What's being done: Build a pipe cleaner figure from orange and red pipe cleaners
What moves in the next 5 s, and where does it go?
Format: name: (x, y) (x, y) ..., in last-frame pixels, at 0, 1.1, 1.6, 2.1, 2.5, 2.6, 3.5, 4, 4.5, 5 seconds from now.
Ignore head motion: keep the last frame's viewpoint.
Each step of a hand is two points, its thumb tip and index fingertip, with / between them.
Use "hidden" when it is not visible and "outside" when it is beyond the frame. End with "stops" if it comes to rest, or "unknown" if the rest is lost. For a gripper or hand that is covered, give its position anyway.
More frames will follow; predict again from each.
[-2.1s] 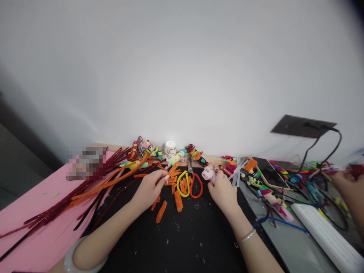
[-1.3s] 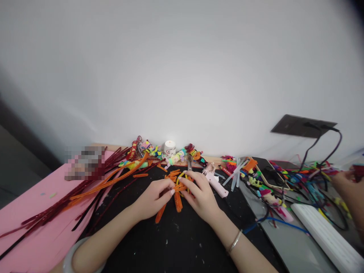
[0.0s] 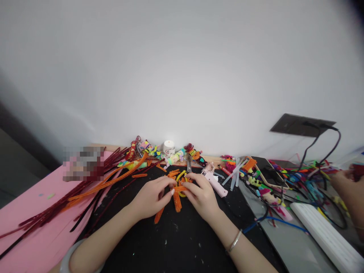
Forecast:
left hand: (172, 191)/(176, 188) (175, 189)/(176, 189) (174, 189)/(175, 190) (173, 189)/(173, 192) (173, 189)/(172, 194) (173, 189)/(171, 194) (173, 189)/(173, 192) (174, 188)/(176, 185) (174, 187)/(177, 186) (175, 187)/(176, 190)

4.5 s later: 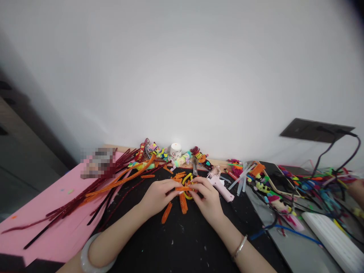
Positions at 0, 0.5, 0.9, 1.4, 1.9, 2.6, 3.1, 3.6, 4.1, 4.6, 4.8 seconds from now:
left hand: (181, 189)/(184, 188) (182, 189)/(183, 192) (181, 190)/(182, 194) (182, 192)/(183, 195) (181, 193)/(183, 197) (181, 193)/(183, 198) (182, 191)/(183, 194) stops

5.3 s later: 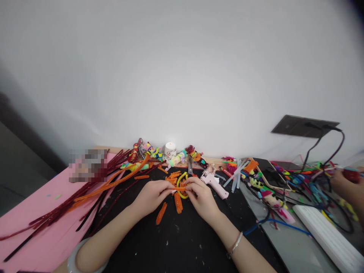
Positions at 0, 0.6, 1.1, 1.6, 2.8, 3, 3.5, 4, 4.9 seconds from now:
short orange pipe cleaner piece: (179, 189) (177, 192) (177, 193) (178, 191) (158, 169) (160, 181) (150, 205) stops
thin orange pipe cleaner piece: (142, 177) (142, 177) (142, 177) (142, 177) hidden hidden hidden (146, 177) (178, 189)
left hand: (173, 189)/(175, 193) (175, 194)/(177, 192) (176, 194)/(177, 197) (174, 191)/(176, 193) (157, 171)/(160, 169) (155, 178)/(160, 176) (156, 174)/(158, 176) (148, 178)/(150, 177) (177, 186)/(176, 185)
right hand: (188, 188)/(184, 193) (186, 192)/(185, 197) (185, 195)/(184, 200) (187, 192)/(185, 197) (195, 183)/(189, 187) (196, 183)/(189, 188) (196, 182)/(189, 187) (196, 183)/(190, 189) (184, 192)/(181, 198)

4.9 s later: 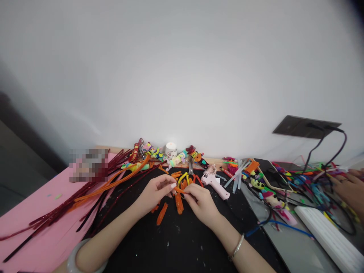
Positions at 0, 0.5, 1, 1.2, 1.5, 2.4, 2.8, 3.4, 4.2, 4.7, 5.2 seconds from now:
thin orange pipe cleaner piece: (179, 190) (182, 194) (189, 185) (189, 185) (188, 186) (188, 185) (188, 185) (188, 185) (180, 193) (187, 184) (189, 181)
left hand: (178, 187)/(176, 186) (180, 194)/(180, 191) (166, 173)/(162, 184) (163, 182)/(150, 189) (167, 185)/(156, 194) (152, 174)/(156, 171) (150, 174)/(153, 171) (153, 176)/(155, 177) (177, 194)/(177, 199) (164, 180)/(169, 178) (170, 185)/(176, 184)
right hand: (185, 193)/(182, 198) (187, 191)/(186, 201) (191, 187)/(188, 199) (192, 185)/(189, 198) (193, 185)/(190, 198) (192, 186)/(189, 198) (192, 186)/(190, 199) (192, 186)/(190, 199) (183, 193)/(180, 193) (192, 186)/(186, 185) (193, 183)/(189, 185)

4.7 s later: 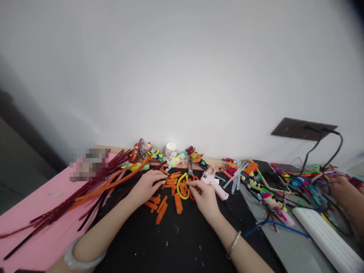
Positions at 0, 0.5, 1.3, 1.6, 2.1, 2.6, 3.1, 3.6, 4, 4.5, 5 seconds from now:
thin orange pipe cleaner piece: (186, 184) (188, 181) (179, 182) (172, 179) (170, 176) (169, 174) (165, 171) (165, 172) (166, 171) (169, 174) (173, 178)
left hand: (163, 180)/(169, 178) (170, 185)/(176, 184) (176, 187)/(177, 190) (171, 180)/(169, 183) (168, 177)/(164, 181) (167, 176)/(164, 179) (164, 172)/(160, 175) stops
right hand: (192, 186)/(186, 185) (192, 183)/(188, 185) (194, 182)/(189, 179) (195, 189)/(193, 178) (191, 192)/(191, 183) (191, 192)/(193, 179) (191, 191)/(196, 178) (195, 187)/(197, 177) (194, 189)/(192, 178) (194, 189)/(193, 180) (189, 191)/(189, 178)

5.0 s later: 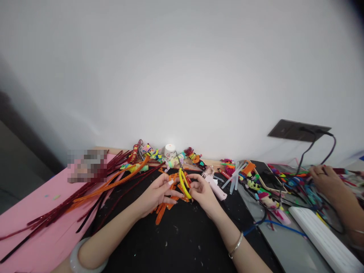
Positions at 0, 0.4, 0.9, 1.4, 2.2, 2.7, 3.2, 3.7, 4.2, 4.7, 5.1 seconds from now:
yellow and red scissors: (184, 178) (183, 178) (190, 174) (189, 173) (191, 170) (184, 176) (182, 177) (180, 178) (185, 173) (184, 174) (192, 171)
left hand: (176, 180)/(169, 184) (175, 181)/(171, 183) (170, 174)/(163, 180) (179, 186)/(176, 186) (172, 176)/(166, 180) (175, 181)/(170, 183) (174, 179)/(172, 178) (174, 180)/(177, 178) (174, 179)/(170, 181) (176, 183)/(171, 184) (168, 174)/(163, 178)
right hand: (188, 191)/(187, 178) (185, 191)/(187, 178) (192, 186)/(195, 175) (189, 185)/(194, 175) (190, 184)/(197, 175) (184, 190)/(189, 178) (183, 191)/(188, 179) (181, 193)/(185, 180) (185, 188)/(184, 173) (186, 188)/(184, 173) (194, 181)/(190, 176)

